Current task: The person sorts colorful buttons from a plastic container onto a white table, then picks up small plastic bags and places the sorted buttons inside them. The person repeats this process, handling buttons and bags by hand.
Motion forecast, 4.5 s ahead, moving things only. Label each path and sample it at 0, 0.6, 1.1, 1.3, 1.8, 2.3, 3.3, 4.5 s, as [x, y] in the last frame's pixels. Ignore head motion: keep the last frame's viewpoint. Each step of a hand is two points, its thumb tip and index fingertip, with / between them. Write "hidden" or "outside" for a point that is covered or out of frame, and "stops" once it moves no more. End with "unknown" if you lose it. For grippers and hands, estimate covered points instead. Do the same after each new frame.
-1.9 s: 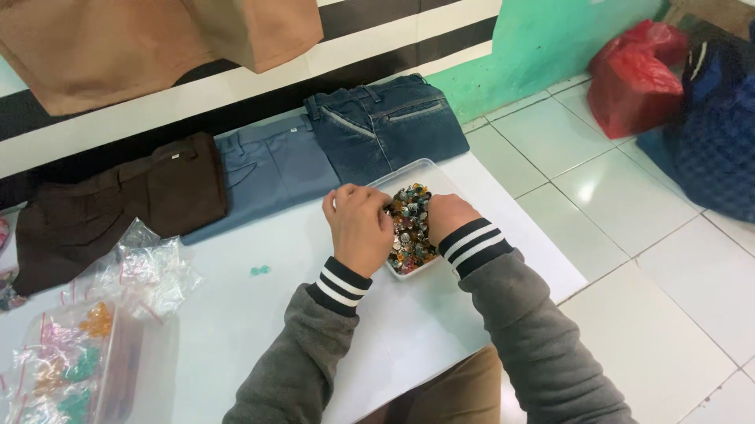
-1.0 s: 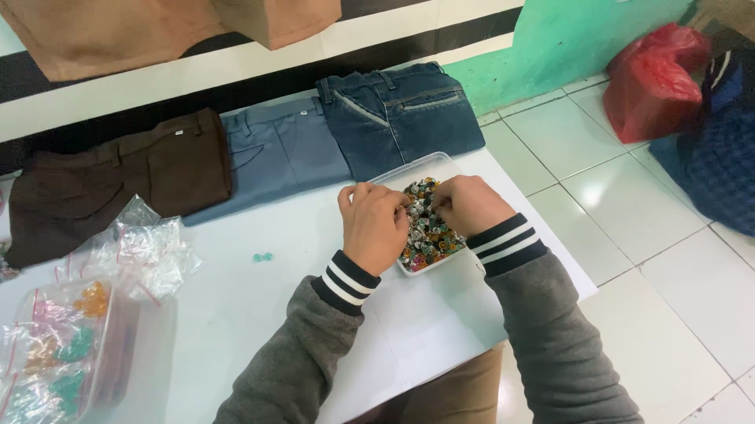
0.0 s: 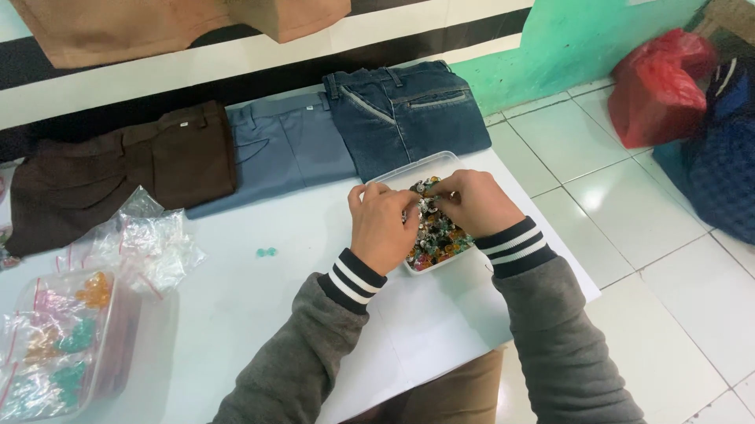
teal button: hidden hidden hidden [427, 208] [349, 235] [274, 261] stops
teal button: hidden hidden hidden hidden [383, 218] [291, 254] [281, 263] [281, 264]
left hand: [414, 210]/[417, 203] [426, 203]/[425, 202] [427, 214]/[430, 206] [427, 215]/[430, 200] [375, 231]/[376, 222] [271, 272]/[270, 262] [253, 270]/[253, 252] [241, 275]/[255, 280]
right hand: [441, 202]/[432, 193] [467, 217]/[462, 203] [451, 210]/[446, 203] [440, 213]/[433, 197] [385, 221]/[376, 208] [289, 260]/[280, 253] [278, 268]/[273, 249] [286, 268]/[286, 262]

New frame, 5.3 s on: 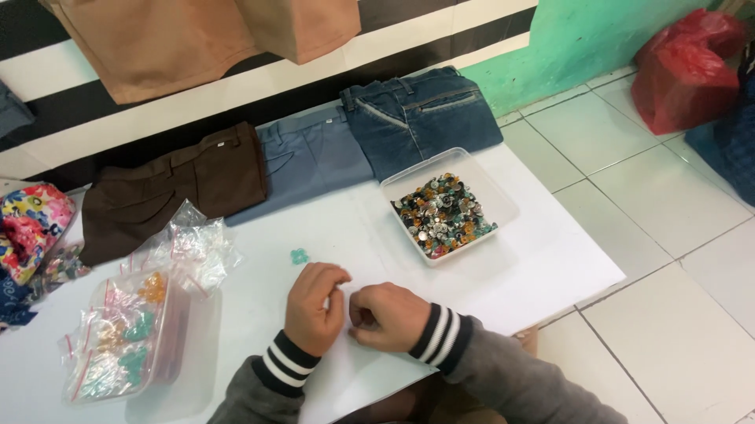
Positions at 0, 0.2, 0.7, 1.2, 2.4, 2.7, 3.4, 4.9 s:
left hand: [330, 286]/[348, 282] [386, 264]/[401, 254] [444, 192]/[457, 190] [439, 204]/[438, 208] [425, 198]/[427, 198] [447, 177]/[450, 176] [423, 196]/[426, 192] [429, 197]/[434, 194]
right hand: [356, 331]/[362, 327] [390, 312]/[398, 313] [487, 203]/[478, 204] [490, 194]/[482, 197] [454, 200]/[452, 200] [453, 181]/[451, 180] [458, 195]/[451, 195] [439, 225]/[438, 218]

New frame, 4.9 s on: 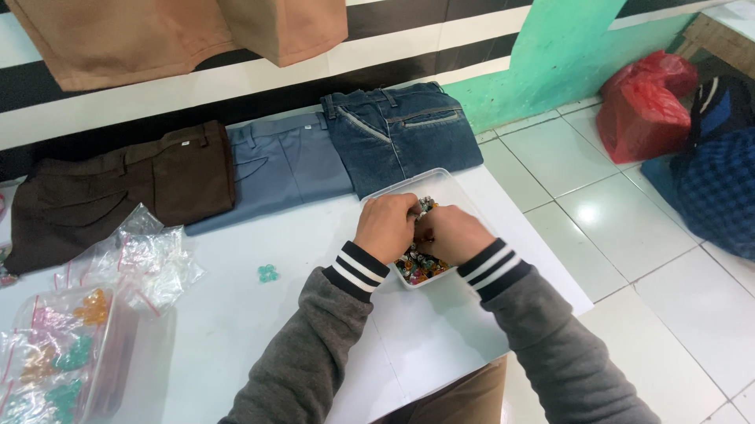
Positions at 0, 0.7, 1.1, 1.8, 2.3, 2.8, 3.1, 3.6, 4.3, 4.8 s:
teal button: hidden hidden [339, 232] [254, 263] [258, 262] [252, 269] [257, 266] [257, 261] [257, 261] [265, 267]
teal button: hidden hidden [349, 231] [266, 258] [269, 258] [270, 262] [270, 261] [270, 266] stops
left hand: [411, 218]/[416, 214] [399, 226]/[405, 219] [337, 239]/[339, 232] [247, 268]/[248, 262] [248, 267]/[256, 260] [242, 274]/[249, 265] [247, 275]/[252, 267] [253, 279]/[255, 269] [248, 275]/[251, 264] [261, 272]/[255, 269]
right hand: [420, 247]/[418, 239] [415, 221]/[408, 215] [350, 235]/[342, 230] [264, 257]/[259, 255] [271, 258]/[261, 254] [273, 261]/[264, 257] [272, 260]/[266, 255] [274, 270]/[271, 266] [275, 264]/[268, 261] [282, 266]/[273, 260]

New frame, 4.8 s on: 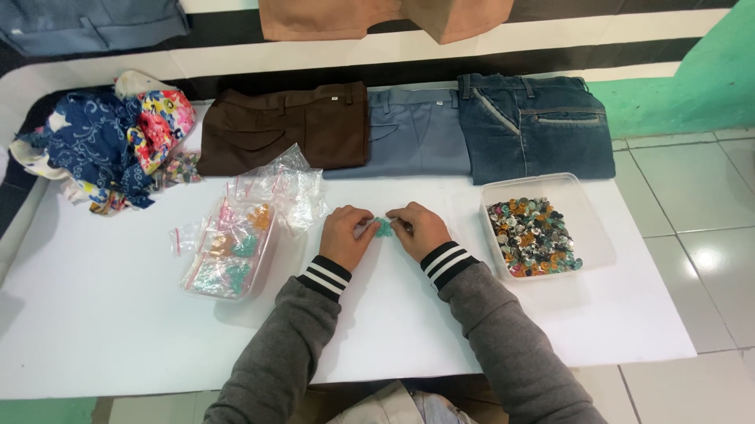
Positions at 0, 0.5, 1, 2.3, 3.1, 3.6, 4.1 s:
teal button: hidden hidden hidden hidden [450, 207] [375, 211] [373, 207]
teal button: hidden hidden hidden hidden [457, 207] [382, 210] [381, 207]
left hand: [377, 223]/[373, 219] [397, 254]/[398, 253] [504, 236]/[507, 226] [506, 217]/[517, 211] [444, 215]/[451, 202] [370, 213]/[375, 207] [368, 212]/[372, 200]
right hand: [395, 223]/[388, 217] [414, 271]/[414, 250] [539, 253]/[532, 243] [540, 222]/[533, 218] [456, 213]/[452, 199] [389, 215]/[384, 206] [393, 212]/[388, 201]

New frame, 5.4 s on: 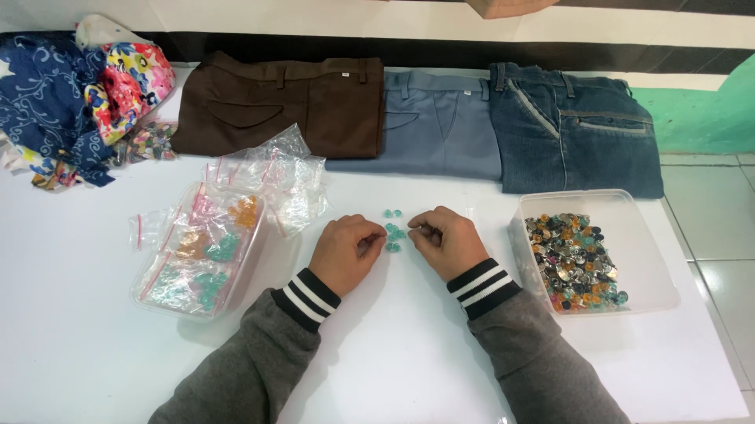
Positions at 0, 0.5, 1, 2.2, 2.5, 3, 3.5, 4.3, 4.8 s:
small clear zip bag: hidden hidden hidden [334, 164] [409, 189] [365, 181] [378, 193] [358, 199] [360, 201]
left hand: [381, 240]/[385, 239] [380, 232]/[385, 224] [375, 220]/[381, 211] [346, 188]/[351, 179] [411, 226]/[415, 223] [390, 200]/[350, 158] [395, 202]/[376, 168] [376, 200]/[358, 175] [379, 204]/[361, 178]
right hand: [415, 234]/[411, 227] [410, 233]/[404, 226] [408, 217]/[401, 210] [409, 219]/[407, 219] [410, 198]/[407, 197] [385, 190]/[375, 182] [391, 192]/[390, 176] [403, 229]/[377, 225] [400, 218]/[389, 210]

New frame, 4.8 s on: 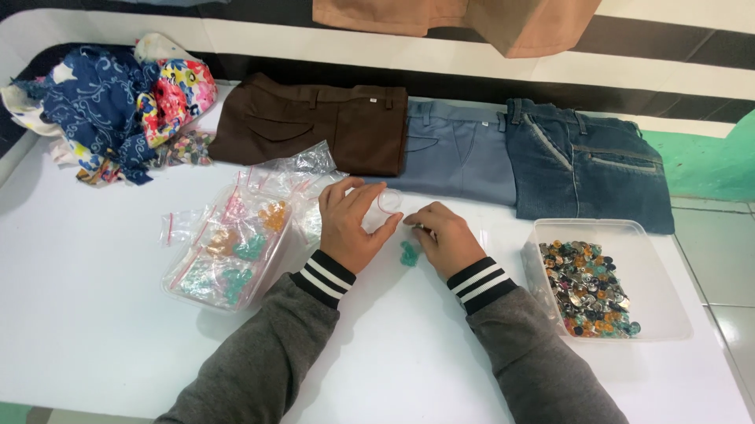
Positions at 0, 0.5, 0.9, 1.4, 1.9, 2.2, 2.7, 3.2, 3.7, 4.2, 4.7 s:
small clear zip bag: [382, 210] [397, 215] [382, 210] [381, 211] [388, 213] [392, 216] [386, 213] [386, 213] [396, 218] [386, 214] [395, 219]
teal button: [407, 253] [407, 253] [407, 253] [407, 253] [407, 253] [407, 253] [405, 254] [415, 238] hidden hidden hidden
teal button: [412, 251] [411, 250] [411, 249] [410, 248] [421, 203] [400, 209] hidden hidden hidden hidden hidden
teal button: [405, 260] [405, 260] [405, 260] [405, 260] [405, 260] [405, 260] [405, 260] [405, 260] [405, 260] [405, 253] [423, 207]
teal button: [412, 261] [412, 261] [412, 261] [412, 261] [412, 261] [412, 261] [412, 261] [412, 261] [412, 261] [408, 255] [427, 207]
left hand: [400, 214]/[385, 188] [412, 226]/[398, 193] [403, 217]/[386, 187] [402, 218]/[386, 188] [408, 223]/[393, 190] [411, 224]/[398, 192] [405, 221]/[390, 189] [406, 222]/[391, 190] [414, 228]/[400, 196] [406, 223]/[390, 192] [414, 230]/[400, 197]
right hand: [418, 231]/[407, 222] [421, 203]/[412, 185] [413, 246]/[396, 238] [415, 246]/[401, 244] [422, 207]/[417, 196] [420, 204]/[415, 187] [421, 257]/[401, 251] [422, 246]/[413, 233] [419, 208]/[419, 191] [413, 256]/[403, 249] [422, 211]/[420, 198]

